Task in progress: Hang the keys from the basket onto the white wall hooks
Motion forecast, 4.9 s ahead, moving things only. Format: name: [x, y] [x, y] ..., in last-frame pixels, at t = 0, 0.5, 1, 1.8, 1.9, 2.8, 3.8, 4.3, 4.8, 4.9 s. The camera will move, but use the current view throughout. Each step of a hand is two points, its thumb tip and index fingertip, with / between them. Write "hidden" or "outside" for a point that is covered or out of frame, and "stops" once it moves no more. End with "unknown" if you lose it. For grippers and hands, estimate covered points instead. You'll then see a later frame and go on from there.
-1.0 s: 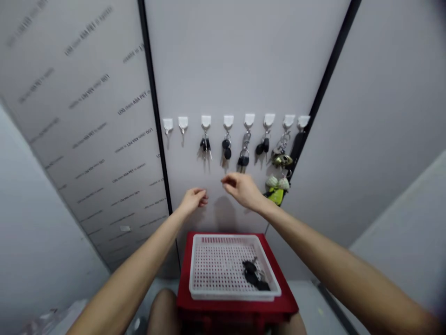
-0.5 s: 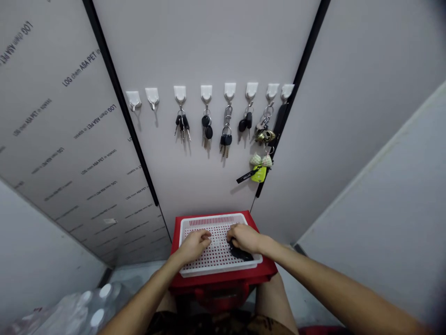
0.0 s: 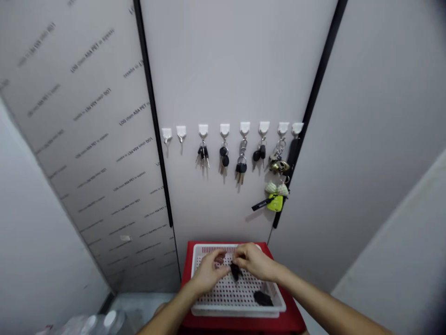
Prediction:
key bunch with two black heads: [236, 271] [186, 189] [178, 154] [182, 156] stops
small black-headed key set: [263, 299] [263, 299] [263, 299] [258, 295] [258, 295] [241, 272] [167, 160] [166, 152] stops
left hand: [228, 271]/[228, 255] [193, 190]/[194, 186] [183, 147]/[185, 154] [223, 266]/[224, 263] [223, 268]/[225, 265] [219, 276]/[223, 263] [169, 160]/[168, 153] [162, 150]/[163, 146] [182, 199]/[182, 191] [193, 196]/[188, 181]
right hand: [236, 261]/[235, 269] [192, 179]/[190, 179] [182, 142]/[179, 143] [263, 294]/[257, 290] [261, 292]/[255, 294] [252, 280]/[243, 280] [175, 162]/[171, 161] [168, 150]/[164, 144] [209, 208]/[204, 202] [217, 205]/[214, 188]

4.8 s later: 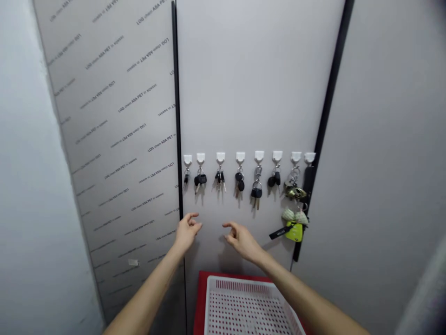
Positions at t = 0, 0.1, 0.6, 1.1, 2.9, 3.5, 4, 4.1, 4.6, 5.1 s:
key bunch with two black heads: [201, 181] [201, 181] [201, 181] [201, 180] [185, 150] [200, 151] [231, 191] [245, 250] hidden hidden
small black-headed key set: [187, 178] [187, 178] [187, 178] [187, 178] [186, 163] [191, 162] [223, 203] [232, 269] hidden hidden
black key bunch with long silver blades: [220, 179] [220, 179] [220, 179] [220, 179] [250, 315] [251, 312] [258, 320] stops
black keys on chunky metal clip: [256, 188] [256, 188] [256, 188] [256, 188] [256, 188] [256, 188] [259, 189] [259, 188] [264, 161] [267, 284]
left hand: [201, 223]/[200, 215] [213, 221]/[207, 205] [251, 193]/[227, 159] [205, 188]/[192, 172] [181, 151]/[181, 159] [195, 148]/[189, 153] [225, 193]/[224, 196] [234, 243]/[233, 248] [242, 303]/[245, 285] [249, 186]/[245, 189]
right hand: [227, 235]/[221, 227] [236, 233]/[231, 213] [253, 196]/[268, 162] [228, 187]/[230, 176] [271, 326]/[260, 329] [267, 315]/[254, 315] [257, 203]/[259, 192] [258, 191]/[263, 182] [273, 147]/[268, 155] [261, 267]/[263, 276]

